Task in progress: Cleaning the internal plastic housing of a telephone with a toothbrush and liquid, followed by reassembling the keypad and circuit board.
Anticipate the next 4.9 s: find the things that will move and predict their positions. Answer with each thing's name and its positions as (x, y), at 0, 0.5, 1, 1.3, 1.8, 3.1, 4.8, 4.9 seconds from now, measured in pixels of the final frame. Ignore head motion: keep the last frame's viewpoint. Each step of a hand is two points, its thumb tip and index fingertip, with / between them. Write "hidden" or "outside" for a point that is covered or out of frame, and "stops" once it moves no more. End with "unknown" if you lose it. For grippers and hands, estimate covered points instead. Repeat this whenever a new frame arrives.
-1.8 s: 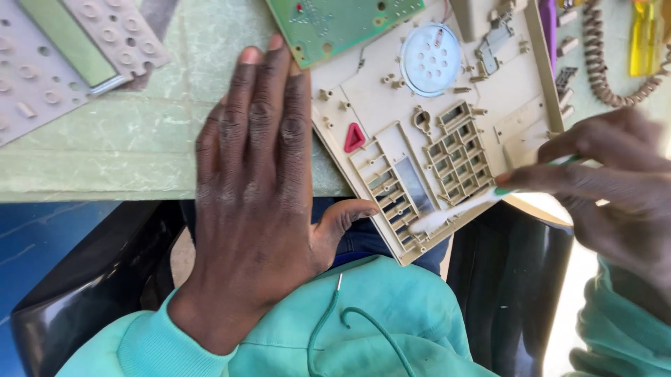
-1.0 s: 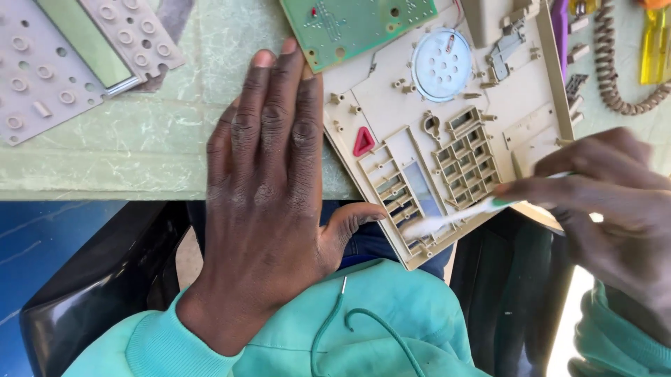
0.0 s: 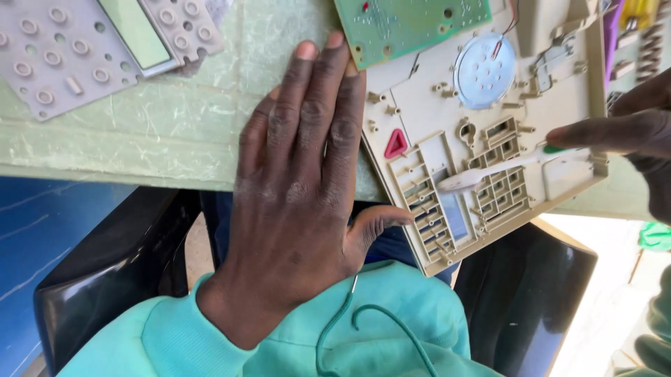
white and green toothbrush: (539, 154) (501, 171) (501, 167) (483, 172) (489, 177) (490, 177) hidden (587, 207)
right hand: (553, 153)/(560, 130) (544, 151)/(521, 159) (554, 135)/(521, 157) (524, 159)/(510, 152) (541, 152)/(515, 163) (540, 151)/(518, 155) unknown

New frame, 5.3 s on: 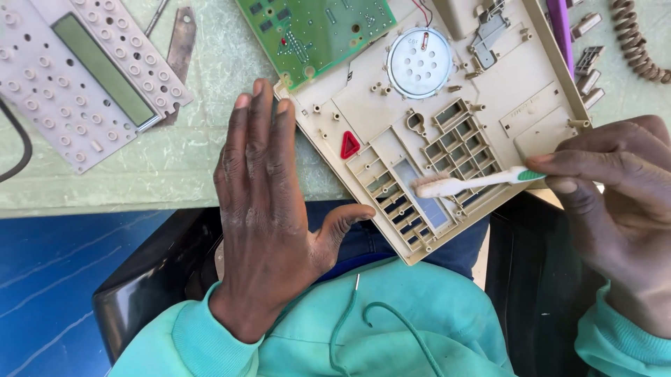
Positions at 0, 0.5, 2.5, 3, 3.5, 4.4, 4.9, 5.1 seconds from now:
white and green toothbrush: (520, 175) (601, 149) hidden hidden (418, 248) (449, 248) (378, 261) (360, 266)
beige telephone housing with keypad grid and speaker: (432, 117) (437, 114) (414, 99) (414, 98) (409, 83) (405, 89) stops
left hand: (378, 209)/(286, 107) (433, 296)/(399, 253) (289, 237)/(316, 228) (319, 236)/(333, 236) (303, 223)/(321, 219) (301, 222)/(313, 225) stops
right hand: (552, 172)/(541, 155) (638, 163)/(624, 135) unknown

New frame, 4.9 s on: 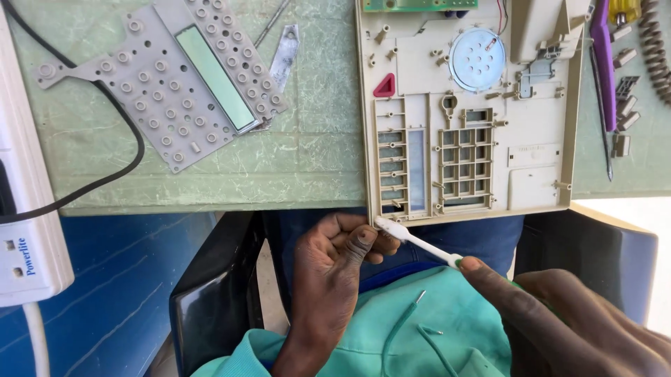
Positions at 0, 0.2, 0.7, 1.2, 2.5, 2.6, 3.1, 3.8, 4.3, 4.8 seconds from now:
white and green toothbrush: (457, 262) (445, 265) (446, 265) (434, 277) (547, 224) (533, 244) (531, 260) (557, 252) (538, 241) (511, 207)
left hand: (373, 225)/(380, 228) (373, 223)/(380, 227) (372, 223)/(380, 227) (370, 223)/(379, 227) (367, 222)/(371, 227) (366, 222)/(368, 224) (367, 222)/(377, 218) (372, 222)/(384, 219) stops
right hand: (511, 324)/(461, 256) (471, 339)/(451, 257) (467, 348)/(461, 250) (490, 317)/(449, 261) (605, 247)/(560, 216) (601, 266)/(555, 230) (563, 254)/(591, 297) (602, 271)/(585, 252) (590, 262)/(565, 241) (537, 207)/(524, 197)

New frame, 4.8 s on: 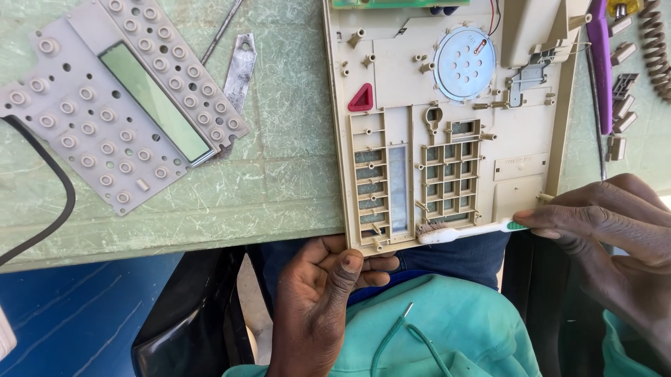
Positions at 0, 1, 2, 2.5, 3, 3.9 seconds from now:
beige telephone housing with keypad grid and speaker: (459, 117) (460, 118) (463, 119) (463, 119) (467, 118) (528, 148)
left hand: (357, 253)/(371, 237) (357, 254)/(369, 235) (357, 252)/(370, 238) (356, 253)/(368, 240) (359, 251)/(368, 245) (471, 317)/(415, 157)
right hand: (537, 226)/(522, 214) (541, 226)/(524, 215) (553, 207)/(524, 213) (529, 224)/(522, 207) (523, 226)/(526, 212) (536, 234)/(519, 214)

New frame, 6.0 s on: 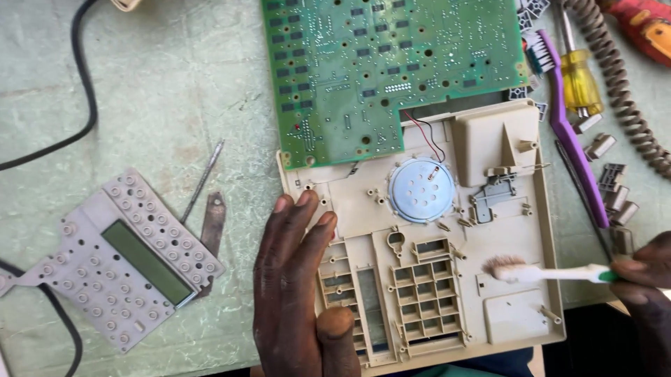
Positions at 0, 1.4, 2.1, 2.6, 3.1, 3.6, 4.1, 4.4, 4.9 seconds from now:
white and green toothbrush: hidden (532, 285) (527, 320) (556, 276) (599, 214) (512, 272) (511, 275) (512, 269) (522, 278)
beige telephone housing with keypad grid and speaker: (421, 237) (429, 240) (432, 240) (433, 238) (438, 246) (444, 240) stops
grey rubber keypad with LCD: (128, 264) (128, 264) (128, 264) (128, 264) (128, 264) (128, 264) (149, 254) (143, 286) (154, 315)
left hand: (336, 315)/(331, 222) (309, 276)/(333, 226) (303, 282)/(331, 223) (310, 290)/(333, 228) (313, 294)/(313, 248) (143, 265)/(49, 195) (141, 250)/(78, 177) (102, 249)/(104, 230) (151, 305)/(119, 226)

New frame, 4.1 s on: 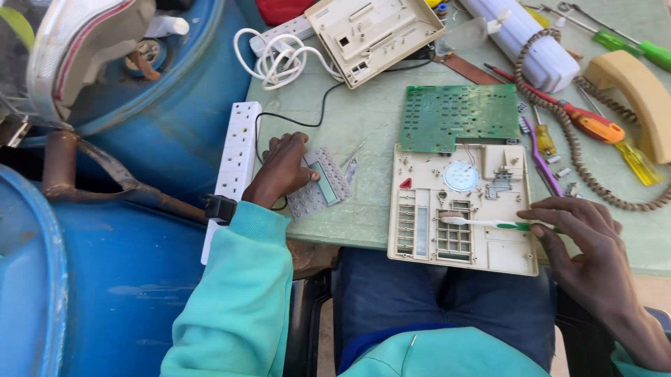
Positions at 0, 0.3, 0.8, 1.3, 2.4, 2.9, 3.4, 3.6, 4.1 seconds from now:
grey rubber keypad with LCD: (317, 183) (314, 190) (323, 193) (368, 127) (440, 103) (436, 108) (438, 103) stops
left hand: (317, 177)/(308, 142) (311, 166)/(314, 160) (329, 181)/(326, 154) (365, 119)/(356, 104) (420, 109)/(412, 100) (411, 110)/(404, 101) (414, 106)/(407, 93) stops
right hand: (536, 229)/(524, 214) (536, 230)/(528, 211) (534, 229)/(528, 213) (581, 175)/(574, 157) (466, 103)/(466, 102) (462, 110)/(463, 106) (459, 104)/(464, 105) stops

